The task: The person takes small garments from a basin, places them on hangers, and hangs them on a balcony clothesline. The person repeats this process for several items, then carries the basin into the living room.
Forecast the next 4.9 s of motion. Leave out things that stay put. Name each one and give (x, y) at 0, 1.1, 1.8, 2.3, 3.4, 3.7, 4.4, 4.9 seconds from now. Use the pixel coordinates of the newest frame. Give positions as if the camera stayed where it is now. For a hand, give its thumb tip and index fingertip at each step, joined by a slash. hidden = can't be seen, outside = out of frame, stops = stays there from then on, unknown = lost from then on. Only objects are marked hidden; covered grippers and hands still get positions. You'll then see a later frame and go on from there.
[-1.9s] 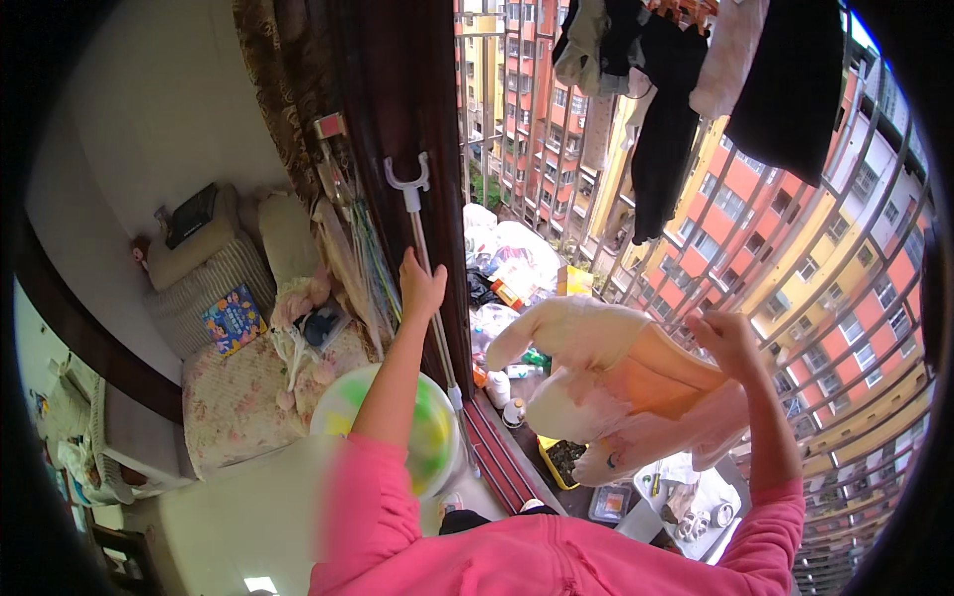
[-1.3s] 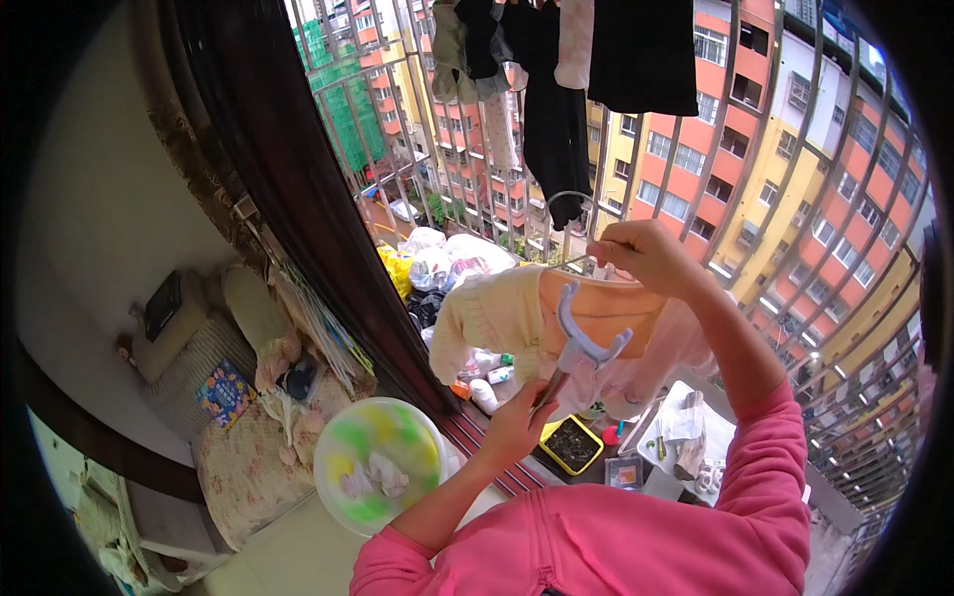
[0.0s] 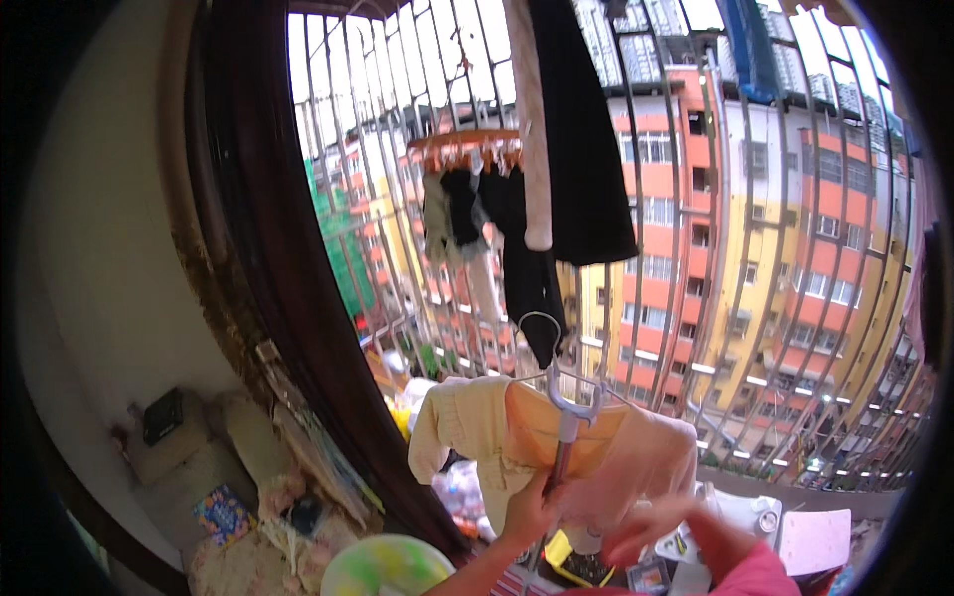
metal clothes pole with forked tip: (556, 474) (798, 267) (712, 199) (678, 94) (535, 428) (453, 497) (430, 493) (414, 499)
cream baby garment on a wire hanger: (566, 454) (839, 233) (716, 34) outside hidden hidden hidden hidden
left hand: (563, 486)/(552, 473) (686, 448)/(700, 401) (672, 447)/(663, 444) (692, 330)/(675, 339) (538, 555)/(524, 551) outside outside outside
right hand: (612, 548)/(605, 545) (680, 503)/(684, 506) (687, 108)/(698, 123) (666, 45)/(670, 23) (497, 453)/(485, 434) (441, 512)/(443, 515) (439, 504)/(441, 499) (420, 500)/(428, 489)

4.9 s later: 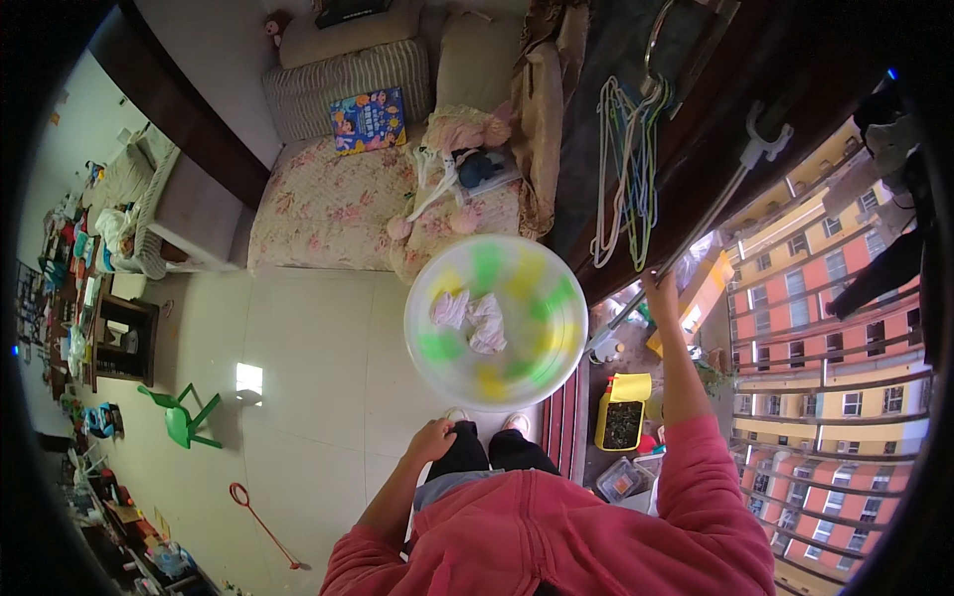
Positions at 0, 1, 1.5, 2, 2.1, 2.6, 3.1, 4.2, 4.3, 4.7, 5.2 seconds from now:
metal clothes pole with forked tip: (656, 277) (669, 242) stops
pale pink sock: (449, 308) (456, 314) (455, 287) (506, 355) (539, 371) (620, 387) (622, 429) (741, 356) (763, 352) (773, 343) (762, 296)
pale pink sock: (486, 323) (485, 326) (524, 362) (525, 422) (545, 426) (616, 419) (627, 444) (778, 419) (795, 417) (796, 415) (812, 395)
left hand: (453, 435)/(449, 425) (448, 325)/(448, 311) (448, 320)/(454, 305) (505, 346)/(505, 329) (523, 360)/(523, 341) (517, 362)/(523, 346) (469, 375)/(473, 366) (684, 324)/(681, 324) (707, 318)/(709, 321) (752, 298)/(751, 304) (753, 281)/(758, 269)
right hand: (646, 273)/(657, 268) (497, 323)/(498, 318) (518, 351)/(524, 353) (572, 406)/(577, 401) (579, 410)/(580, 399) (656, 405)/(653, 398) (628, 427)/(631, 425) (794, 401)/(786, 399) (805, 402)/(797, 401) (801, 410)/(802, 402) (822, 373)/(819, 362)

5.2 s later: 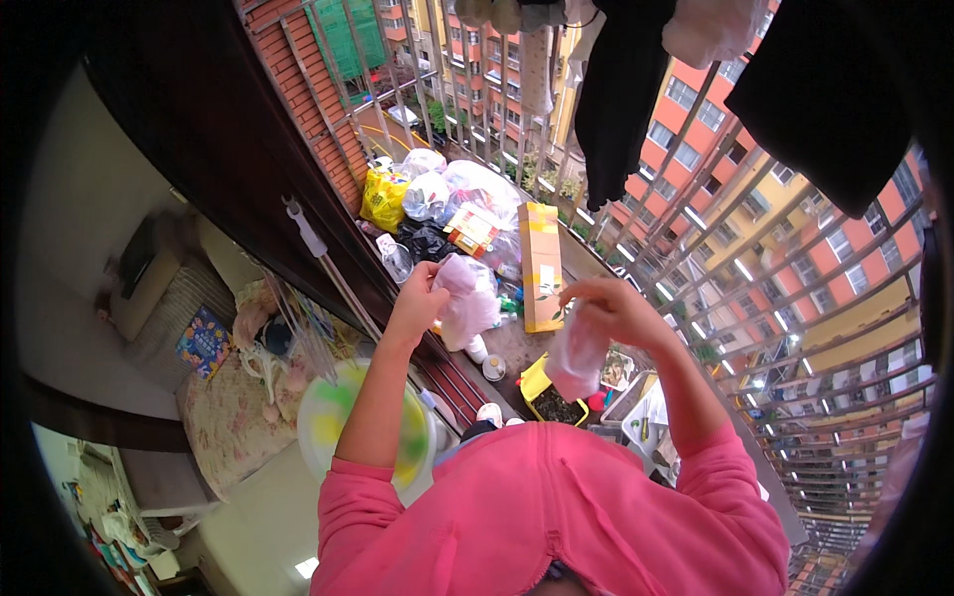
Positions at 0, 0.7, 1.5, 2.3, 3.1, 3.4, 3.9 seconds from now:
pale pink sock: (467, 298) (519, 315) (490, 262) (468, 233) (472, 240) (475, 229) (482, 231)
pale pink sock: (577, 355) (550, 332) (513, 273) (484, 239) (490, 246) (492, 237) (499, 237)
left hand: (448, 295)/(451, 275) (532, 320)/(518, 288) (490, 228)/(488, 199) (467, 200)/(470, 175) (475, 204)/(478, 178) stops
right hand: (589, 312)/(577, 303) (560, 305)/(557, 298) (530, 159)/(526, 142) unknown

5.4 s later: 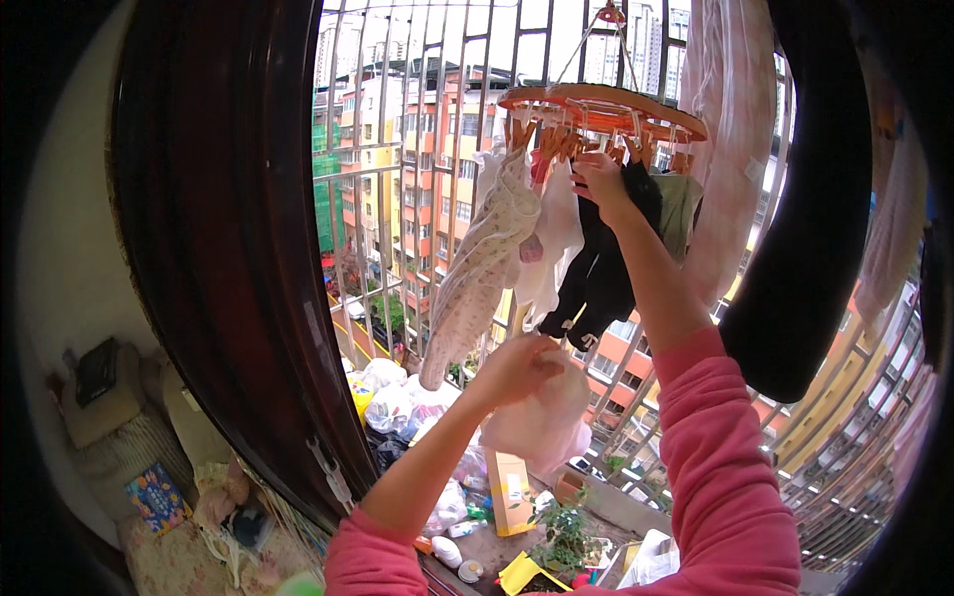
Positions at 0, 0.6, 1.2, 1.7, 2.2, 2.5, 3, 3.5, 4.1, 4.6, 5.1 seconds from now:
pale pink sock: (529, 417) (553, 275) (538, 244) (545, 238) (555, 235) (596, 241) hidden hidden hidden hidden hidden
pale pink sock: (552, 425) (572, 281) (557, 251) (564, 246) (576, 243) (612, 246) hidden hidden hidden hidden hidden
round orange peg hanger with small clothes: (602, 115) (614, 119) (603, 114) (605, 114) (611, 116) (646, 135) hidden hidden hidden hidden hidden
pink knit hat with pompoms: (218, 495) (218, 495) (218, 495) (218, 495) (218, 495) (218, 495) (218, 495) (218, 495) (218, 495) (217, 505) (213, 519)
left hand: (561, 369)/(557, 353) (572, 221)/(565, 217) (559, 178)/(550, 180) (554, 175)/(550, 173) (556, 160)/(548, 157) (598, 271)/(588, 243) outside outside outside (223, 556)/(218, 556) (189, 526)/(191, 524)
right hand: (571, 158)/(571, 159) (574, 137)/(570, 134) (560, 145)/(559, 131) (569, 148)/(565, 136) (574, 153)/(568, 148) (618, 213)/(607, 197) (499, 562)/(487, 560) (481, 593)/(471, 590) outside outside outside

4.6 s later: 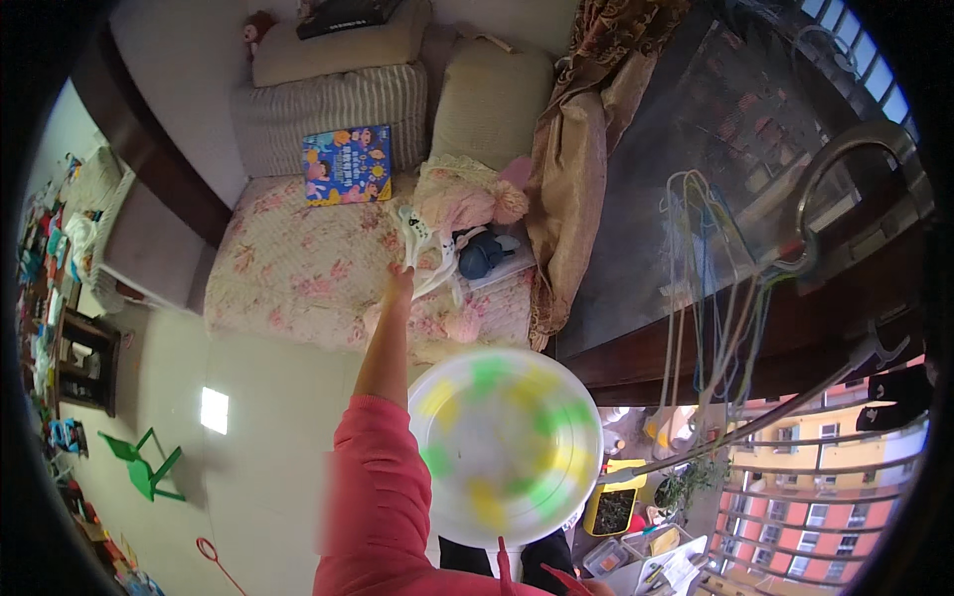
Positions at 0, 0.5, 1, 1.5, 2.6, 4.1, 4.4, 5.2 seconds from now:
pink knit hat with pompoms: (452, 206) (466, 220) (436, 498) (488, 555) (466, 555) (440, 514) (441, 494) (445, 497)
left hand: (407, 266)/(395, 262) (431, 210)/(437, 209) (434, 568)/(456, 539) (431, 588)/(432, 564) (343, 549)/(394, 539) (353, 488)/(353, 467) (371, 486)/(359, 458) (395, 511)/(384, 463)
right hand: (574, 587)/(570, 583) (544, 569)/(540, 559) (530, 476)/(458, 472) (487, 538)/(442, 527) (574, 543)/(530, 522) (514, 490)/(527, 472) (513, 496)/(524, 479) (520, 514)/(535, 491)

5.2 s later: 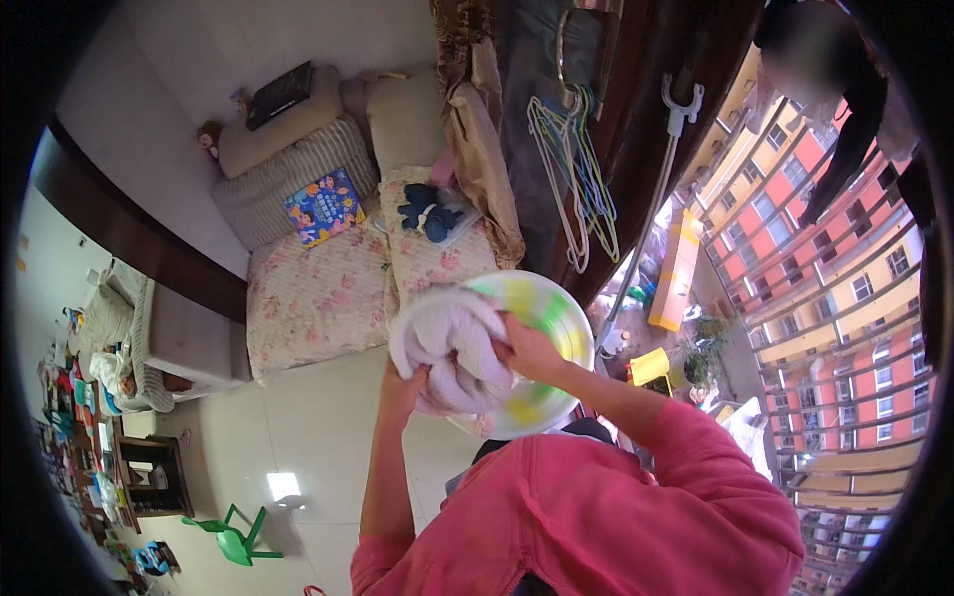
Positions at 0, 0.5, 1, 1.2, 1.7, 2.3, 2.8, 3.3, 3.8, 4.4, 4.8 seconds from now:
pink knit hat with pompoms: (452, 350) (468, 375) (474, 395) (468, 398) (470, 409) (477, 405) (472, 396) (441, 336) (441, 309) (423, 306) (470, 314)
gray wire hanger: hidden hidden (582, 185) (577, 183) (581, 180) (575, 174) (620, 182) (571, 242) (519, 303) (496, 352) (520, 257)
left hand: (423, 372)/(407, 346) (419, 367)/(414, 361) (429, 365)/(435, 359) (420, 373)/(424, 367) (423, 383)/(427, 376) (426, 381)/(430, 374) (421, 368)/(426, 361) (387, 296)/(392, 290) (378, 266)/(381, 259) (399, 247)/(391, 238) (447, 255)/(442, 246)
right hand: (500, 337)/(506, 322) (518, 343)/(517, 325) (595, 203)/(591, 186) (578, 195)/(575, 177) (584, 188)/(583, 186) (600, 184)/(601, 179) (659, 223)/(657, 212) (704, 334)/(706, 344) (602, 361)/(602, 357) (563, 343)/(560, 354) (516, 319)/(540, 296)

